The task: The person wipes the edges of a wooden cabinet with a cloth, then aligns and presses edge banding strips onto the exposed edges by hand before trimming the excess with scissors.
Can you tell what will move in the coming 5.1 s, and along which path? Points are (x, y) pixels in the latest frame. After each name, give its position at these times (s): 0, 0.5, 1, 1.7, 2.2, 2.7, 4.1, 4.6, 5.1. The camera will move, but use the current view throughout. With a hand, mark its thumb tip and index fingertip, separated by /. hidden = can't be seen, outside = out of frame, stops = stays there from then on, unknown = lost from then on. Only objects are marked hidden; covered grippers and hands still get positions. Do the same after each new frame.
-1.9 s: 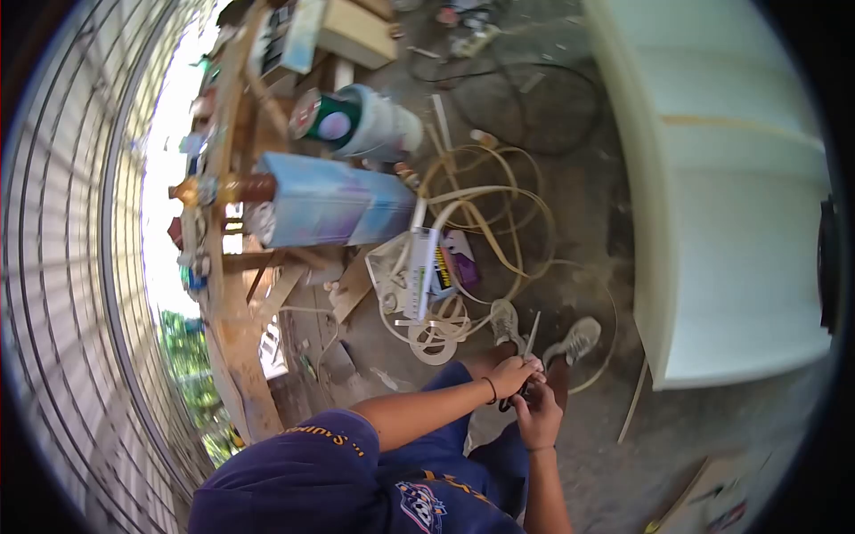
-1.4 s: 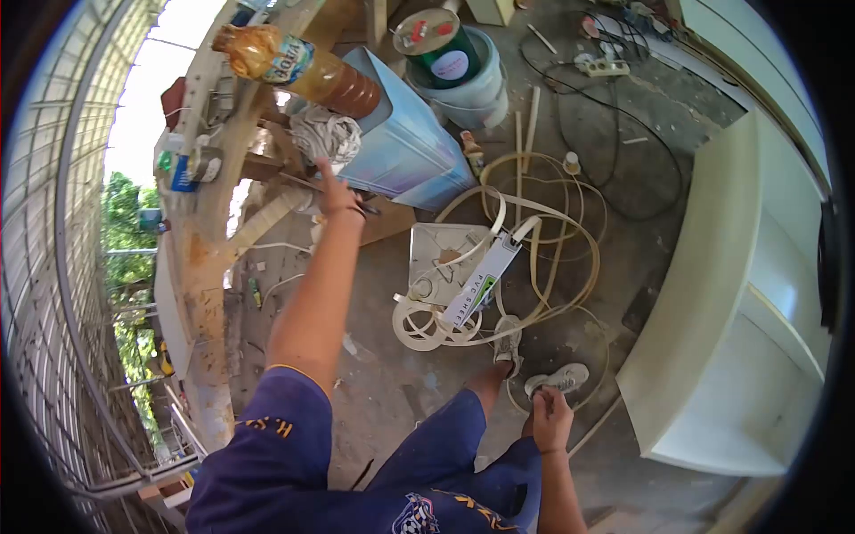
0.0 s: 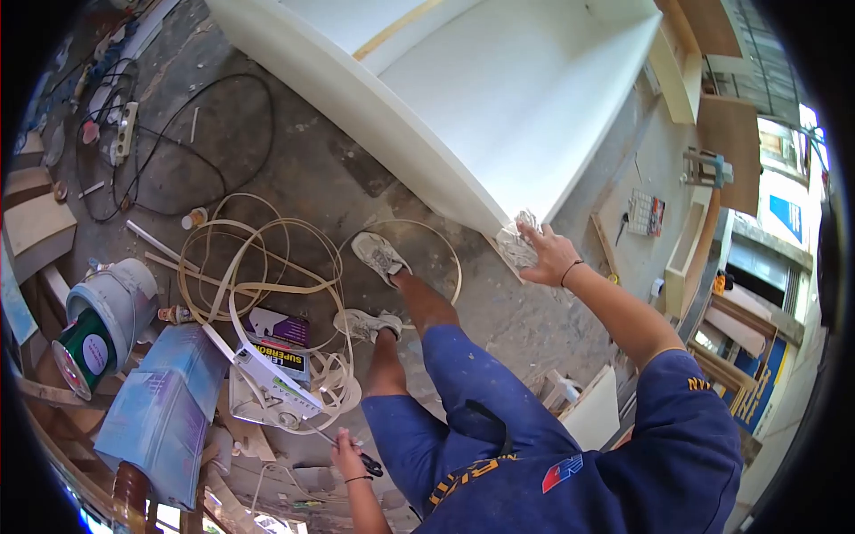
black-handled scissors: (347, 450) (374, 413) (382, 433) (341, 342) (314, 326) hidden (312, 469) (308, 460) (502, 507)
white cloth rag: (518, 242) (369, 87) (356, 78) outside outside hidden (278, 443) (252, 426) (417, 436)
long cream edge banding strip: (452, 251) (452, 251) (452, 251) (452, 251) (452, 251) (452, 251) (452, 251) (480, 274) (643, 440)
left hand: (340, 429)/(347, 436) (383, 410)/(388, 421) (388, 425)/(396, 432) (347, 343)/(355, 362) (326, 320)/(323, 335) unknown
right hand: (526, 270)/(519, 222) (352, 105)/(346, 54) (349, 98)/(342, 48) outside outside unknown

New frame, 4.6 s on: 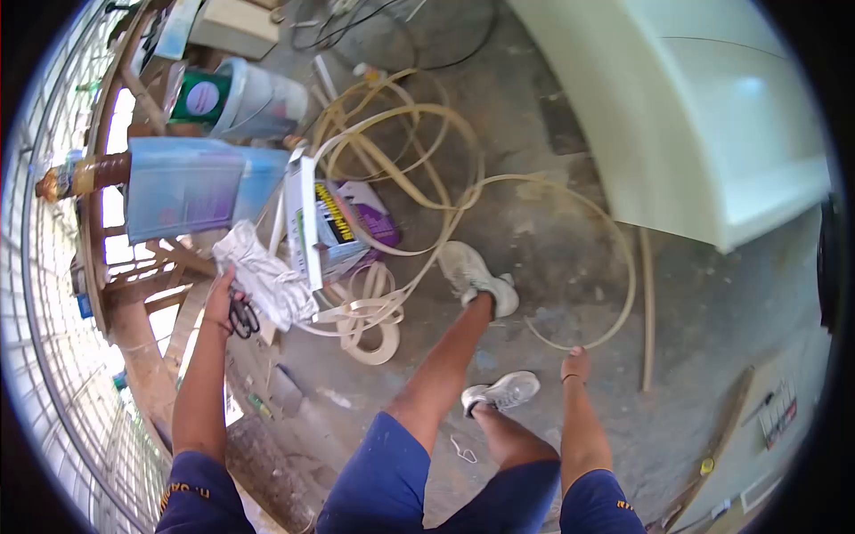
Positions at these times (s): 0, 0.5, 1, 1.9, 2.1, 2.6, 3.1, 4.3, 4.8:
black-handled scissors: (240, 311) outside hidden hidden hidden hidden hidden hidden hidden
white cloth rag: (265, 276) outside hidden hidden hidden hidden hidden hidden hidden
left hand: (231, 266)/(238, 275) outside unknown
right hand: (565, 357)/(567, 352) outside unknown

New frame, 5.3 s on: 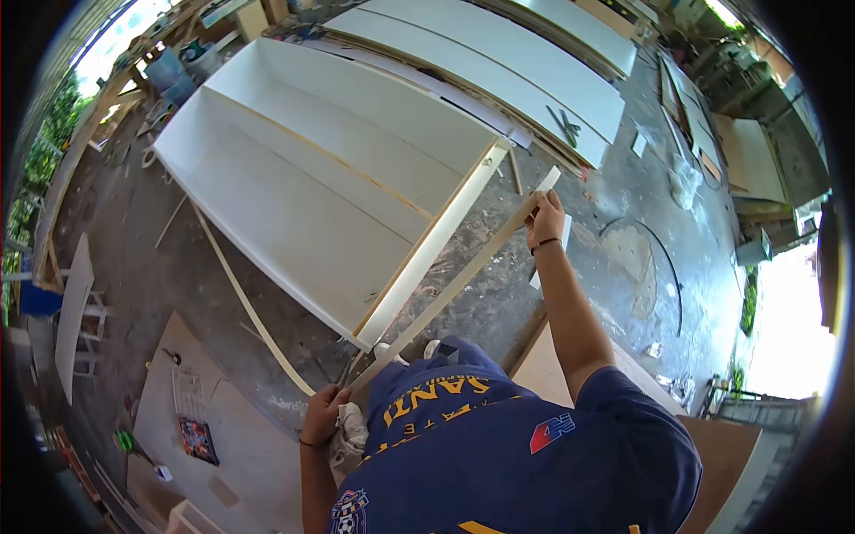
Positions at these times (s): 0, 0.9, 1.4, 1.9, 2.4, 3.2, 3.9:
black-handled scissors: (343, 379) (416, 244) (409, 244) stops
white cloth rag: (347, 435) (440, 263) (433, 261) (430, 259) stops
long cream edge banding strip: (441, 302) (466, 187) (464, 185) (461, 185) (460, 185) (459, 187) (462, 205)
left hand: (347, 392)/(347, 402) (422, 244)/(421, 258) (416, 243)/(415, 256) stops
right hand: (539, 192)/(540, 184) (497, 147)/(497, 145) (495, 146)/(498, 146) (495, 145)/(499, 144) (495, 144)/(498, 141) (495, 143)/(495, 139) (500, 148)/(487, 143)

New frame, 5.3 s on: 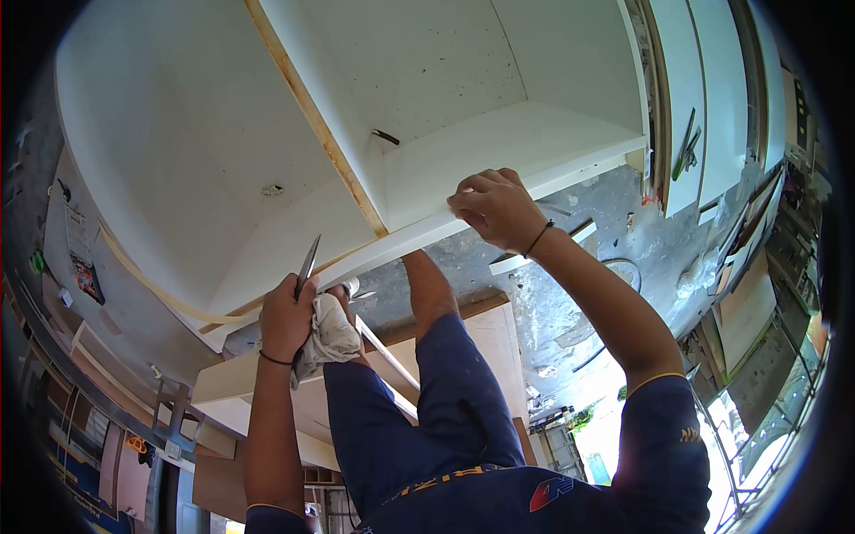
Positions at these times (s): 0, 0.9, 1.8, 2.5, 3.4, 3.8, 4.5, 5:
black-handled scissors: (306, 268) (308, 266) (242, 325) (189, 334) (200, 325) (204, 317) (207, 315) (195, 336)
white cloth rag: (329, 334) (331, 329) (254, 358) (202, 348) hidden hidden hidden hidden
long cream edge banding strip: (407, 238) (392, 245) (320, 282) (255, 313) (256, 308) (246, 312) (231, 318) (215, 328)
left hand: (313, 279)/(303, 296) (314, 277)/(304, 295) (245, 334)/(239, 337) (191, 340)/(184, 342) (206, 333)/(200, 344) (210, 327)/(205, 337) (212, 326)/(210, 333) (196, 341)/(189, 335)
right hand: (466, 211)/(460, 200) (451, 214)/(449, 211) (380, 246)/(392, 211) (341, 267)/(335, 257) (314, 273)/(315, 270) (286, 288)/(285, 285) (250, 306)/(250, 304) (230, 315)/(232, 314)

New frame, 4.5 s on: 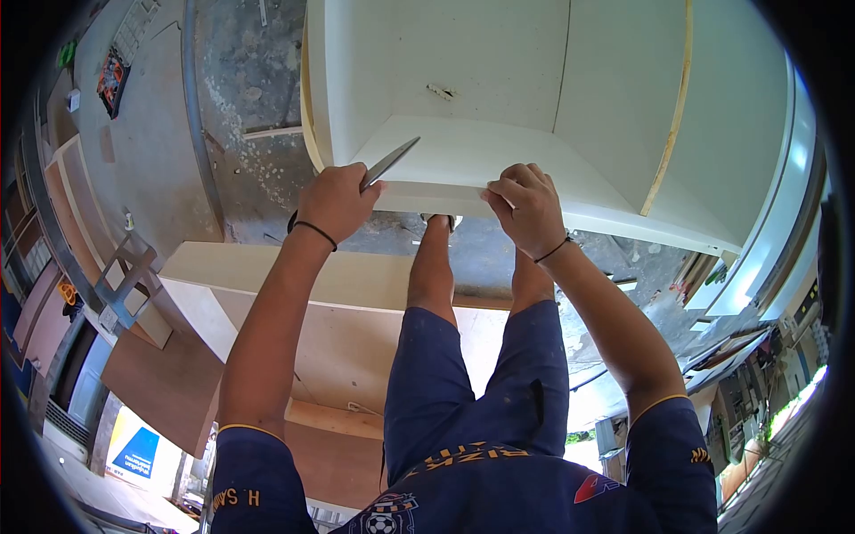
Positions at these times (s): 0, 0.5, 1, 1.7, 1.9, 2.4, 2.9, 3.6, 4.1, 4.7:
black-handled scissors: (378, 168) (335, 186) (316, 173) (321, 176) (319, 173) (313, 176) (315, 172) (340, 273) (339, 266) (334, 233)
long cream edge banding strip: (434, 192) (391, 192) (380, 192) (357, 189) (357, 187) (372, 193) (373, 190) (374, 194) (376, 193) (384, 193)
left hand: (380, 186)/(358, 194) (327, 193)/(326, 178) (303, 186)/(305, 170) (315, 188)/(299, 190) (318, 183)/(299, 188) (315, 188)/(296, 195) (318, 183)/(305, 189) (311, 194)/(309, 188) (312, 184)/(307, 183) (309, 186)/(303, 187)
right hand: (485, 194)/(491, 192) (433, 187)/(438, 188) (432, 189)/(437, 185) (396, 187)/(399, 180) (393, 187)/(396, 181) (306, 255)/(302, 238) (263, 239)/(281, 200) (316, 314)/(329, 278) (316, 294)/(326, 274) (308, 255)/(323, 241)

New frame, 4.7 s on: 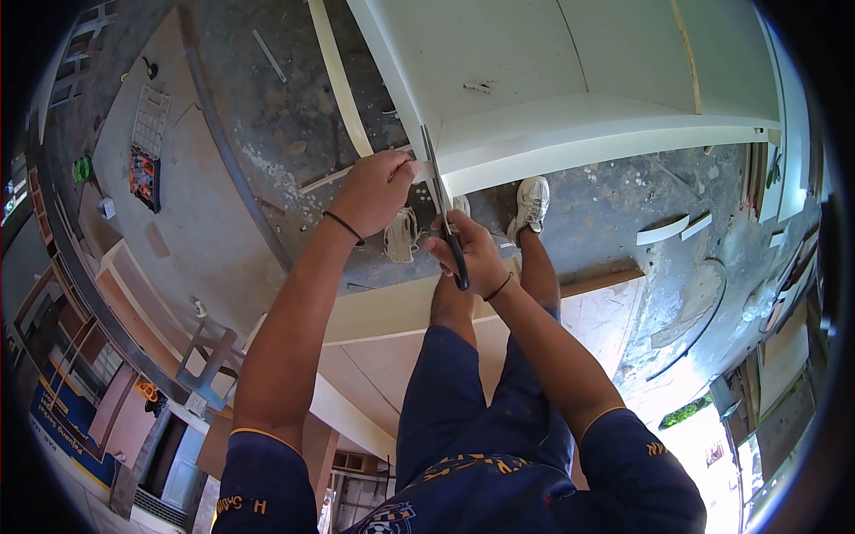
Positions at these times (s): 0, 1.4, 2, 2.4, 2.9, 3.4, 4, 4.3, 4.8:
black-handled scissors: (445, 216) (401, 203) (404, 174) (390, 256) (395, 227) (404, 226) (410, 225) (400, 303) (418, 246)
white cloth rag: (401, 235) (401, 235) (401, 235) (401, 235) (402, 227) (410, 226) (415, 221) (409, 258) (474, 174)
long cream edge banding strip: (488, 152) (466, 167) (471, 164) (518, 159) (551, 153) (518, 156) (531, 145) (612, 129) (612, 129)
left hand: (412, 164)/(402, 173) (420, 197)/(422, 195) (424, 168)/(423, 167) (395, 246)/(395, 245) (410, 226)/(391, 223) (407, 231)/(403, 229) (427, 233)/(414, 232) (406, 254)/(401, 249) (418, 213)/(426, 213)
right hand: (425, 245)/(434, 231) (460, 159)/(458, 155) (452, 160)/(464, 153) (456, 163)/(468, 149) (435, 176)/(463, 147) (447, 166)/(466, 151) (457, 159)/(456, 149) (443, 261)/(416, 218) (506, 217)/(454, 168)

